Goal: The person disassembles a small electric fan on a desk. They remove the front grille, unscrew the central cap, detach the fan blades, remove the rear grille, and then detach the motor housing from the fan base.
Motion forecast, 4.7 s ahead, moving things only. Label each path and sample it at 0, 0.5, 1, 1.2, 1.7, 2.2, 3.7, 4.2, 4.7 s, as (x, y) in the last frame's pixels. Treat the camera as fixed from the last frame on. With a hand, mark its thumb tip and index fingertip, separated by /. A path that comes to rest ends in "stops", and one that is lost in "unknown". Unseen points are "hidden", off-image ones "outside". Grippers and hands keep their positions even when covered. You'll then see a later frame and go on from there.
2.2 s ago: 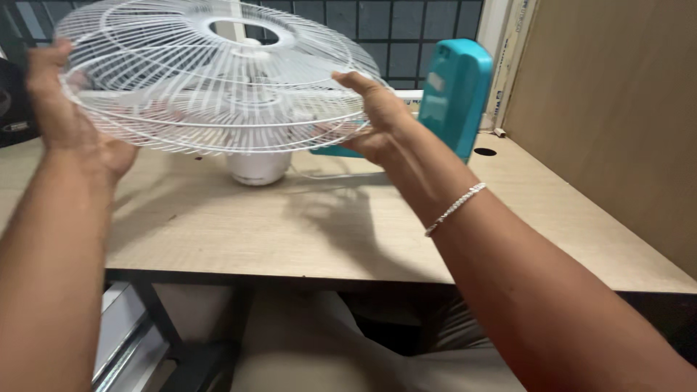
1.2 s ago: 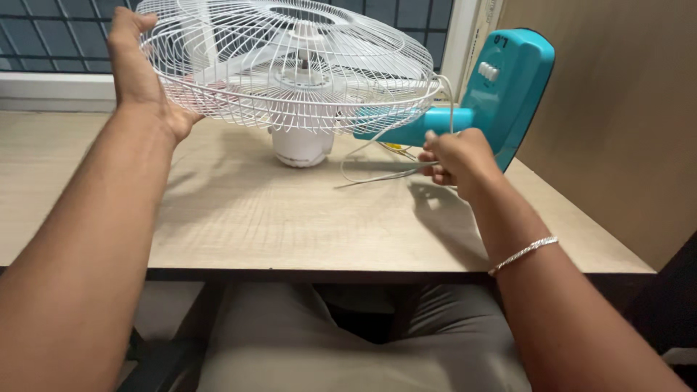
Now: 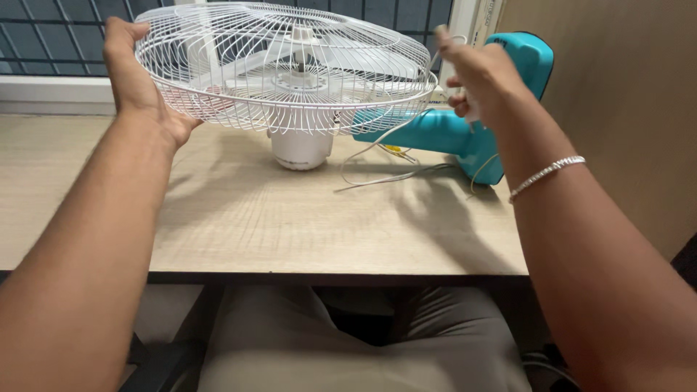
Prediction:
white power cord with plug: (449, 93) (450, 105) (456, 62) (476, 34) (383, 178) (444, 126) (490, 213) (511, 239) (503, 252)
left hand: (141, 18)/(198, 14) outside/(203, 25) (157, 25)/(194, 40) (157, 25)/(191, 40) (157, 25)/(186, 37) (162, 27)/(189, 40) (160, 30)/(192, 39) (151, 32)/(174, 46) (155, 55)/(144, 61)
right hand: (443, 38)/(447, 67) (413, 42)/(425, 68) (464, 1)/(447, 21) outside (477, 14)/(477, 33) (422, 104)/(420, 114) (464, 150)/(516, 106) (527, 152)/(536, 147) (517, 151)/(540, 131)

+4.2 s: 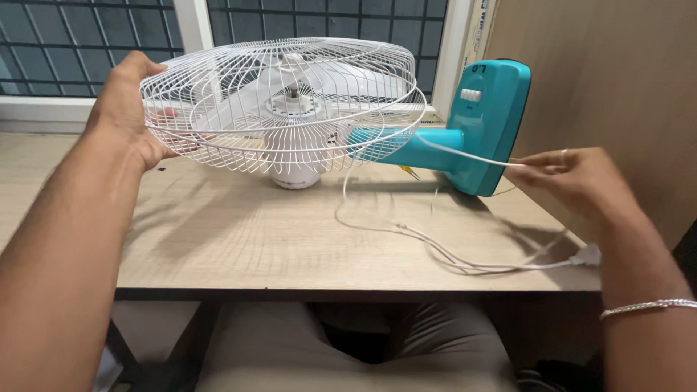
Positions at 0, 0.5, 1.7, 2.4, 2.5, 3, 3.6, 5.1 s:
white wire front grille: (283, 85) (291, 86) (305, 103) (302, 94) (311, 91) (322, 86) (319, 93) (308, 96)
teal and white table fan: (377, 144) (382, 147) (385, 141) (384, 123) (386, 121) (377, 113) (384, 138) (374, 138)
white power cord with plug: (501, 256) (494, 268) (479, 264) (477, 211) (485, 198) (450, 189) (538, 209) (538, 209)
yellow screwdriver: (408, 171) (408, 171) (408, 171) (408, 171) (408, 171) (408, 171) (408, 171) (471, 162)
translucent three-blade fan rotor: (292, 74) (300, 79) (324, 98) (324, 81) (329, 78) (314, 61) (317, 89) (308, 90)
white central blade cap: (292, 61) (300, 68) (325, 89) (326, 75) (331, 73) (323, 62) (324, 84) (313, 85)
left hand: (158, 62)/(178, 75) (161, 84)/(150, 89) (205, 130)/(183, 118) (212, 132)/(189, 121) (222, 125)/(198, 116) (244, 127)/(214, 115) (225, 126)/(204, 115) (218, 132)/(187, 122)
right hand: (513, 172)/(522, 167) (504, 171)/(526, 152) (477, 131)/(497, 124) (484, 226)/(473, 218) (499, 210)/(487, 201) (457, 168)/(456, 161) (419, 183)/(420, 176) (496, 157)/(501, 149)

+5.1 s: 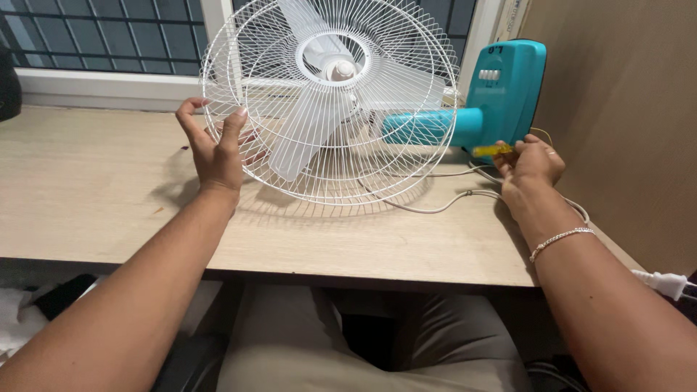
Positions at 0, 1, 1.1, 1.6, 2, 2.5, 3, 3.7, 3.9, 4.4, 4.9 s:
white wire front grille: (331, 78) (334, 75) (333, 78) (340, 77) (338, 78) (336, 85) (346, 76) outside outside (57, 24) outside
yellow screwdriver: (493, 150) (471, 163) (468, 166) (472, 169) (469, 168) (467, 169) (471, 160) (389, 61) (363, 36) (280, 56) (178, 99)
left hand: (240, 114)/(207, 103) (241, 110)/(210, 102) (242, 110)/(211, 102) (247, 113)/(215, 103) (204, 101)/(198, 104) (219, 109)/(216, 106) (215, 79)/(212, 137) outside outside outside outside
right hand: (519, 146)/(525, 137) (476, 115)/(462, 126) (470, 118)/(459, 129) (473, 115)/(464, 129) (470, 115)/(462, 132) (458, 122)/(458, 126) (495, 92)/(469, 103) outside outside (235, 59)/(223, 47) (154, 104)/(127, 73)

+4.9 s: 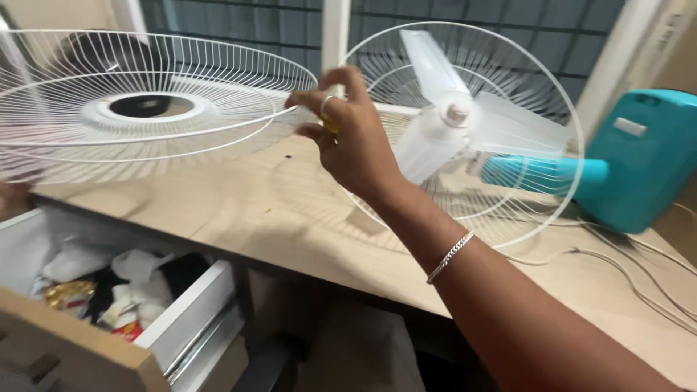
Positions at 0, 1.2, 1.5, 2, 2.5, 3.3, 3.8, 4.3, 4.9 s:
white wire front grille: (142, 107) (202, 161) (213, 165) stops
white power cord with plug: (594, 256) (594, 256) (594, 256) (594, 256) (594, 256) (685, 310) outside (646, 268) (659, 218)
yellow screwdriver: (330, 124) (289, 200) (297, 222) (362, 189) outside outside stops
left hand: (7, 147)/(57, 137) (82, 167)/(100, 189) (97, 171)/(108, 198) (141, 156)/(112, 157) (451, 190)/(444, 183) (490, 268)/(493, 248) (488, 266)/(487, 247) (492, 260)/(487, 261) (503, 222)/(501, 221)
right hand: (307, 126)/(295, 98) (299, 154)/(297, 172) (301, 200)/(304, 190) (353, 198)/(352, 171) (691, 234)/outside outside outside (639, 270)/(660, 280) (682, 208)/(689, 210)

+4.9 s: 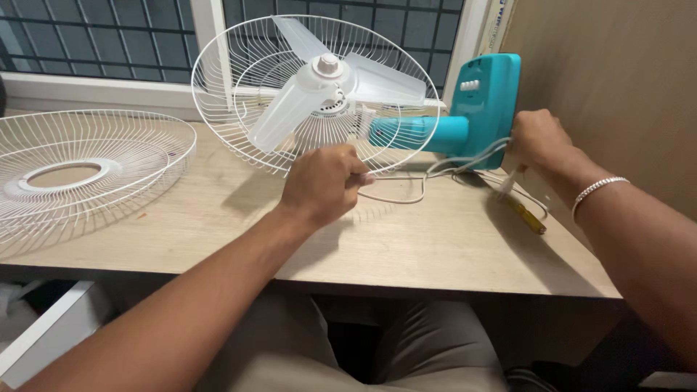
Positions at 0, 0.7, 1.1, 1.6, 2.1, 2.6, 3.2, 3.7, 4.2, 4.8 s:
white power cord with plug: (490, 155) (494, 158) (491, 172) (497, 153) (506, 198) (483, 201) (511, 192) (502, 206) (507, 186) (507, 186)
translucent three-blade fan rotor: (326, 75) (326, 75) (326, 75) (326, 75) (326, 75) (326, 75) (326, 75) (326, 75) (326, 75) (327, 89)
left hand: (369, 179)/(369, 178) (370, 167)/(369, 166) (369, 174)/(367, 171) (369, 178)/(367, 175) (368, 175)/(367, 174) (366, 175)/(366, 172) (371, 189)/(368, 185) (370, 204)/(366, 199) (370, 217)/(362, 211) (317, 132)/(297, 111)
right hand: (513, 147)/(518, 147) (520, 156)/(523, 146) (517, 135)/(510, 131) (522, 98)/(516, 99) (490, 135)/(505, 140) (476, 204)/(494, 207) (517, 148)/(521, 153) (505, 187)/(505, 189) (456, 146)/(471, 157) (351, 191)/(364, 191)

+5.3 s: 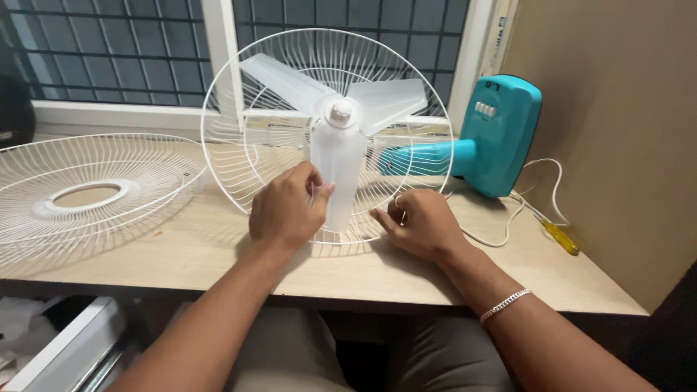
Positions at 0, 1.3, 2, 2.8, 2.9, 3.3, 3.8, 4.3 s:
teal and white table fan: (399, 159) (419, 162) stops
translucent three-blade fan rotor: (340, 120) (341, 128) (329, 133) (335, 136) stops
white central blade cap: (341, 112) (341, 112) (324, 126) (331, 130) stops
left hand: (330, 187)/(317, 187) (334, 168)/(308, 168) (333, 169)/(331, 182) (341, 173)/(336, 186) stops
right hand: (375, 216)/(395, 227) (352, 142)/(374, 141) (340, 127)/(320, 112) (357, 131)/(333, 114) (358, 130)/(333, 114) (347, 129)/(328, 114) (345, 130)/(330, 117) (352, 128)/(333, 115)

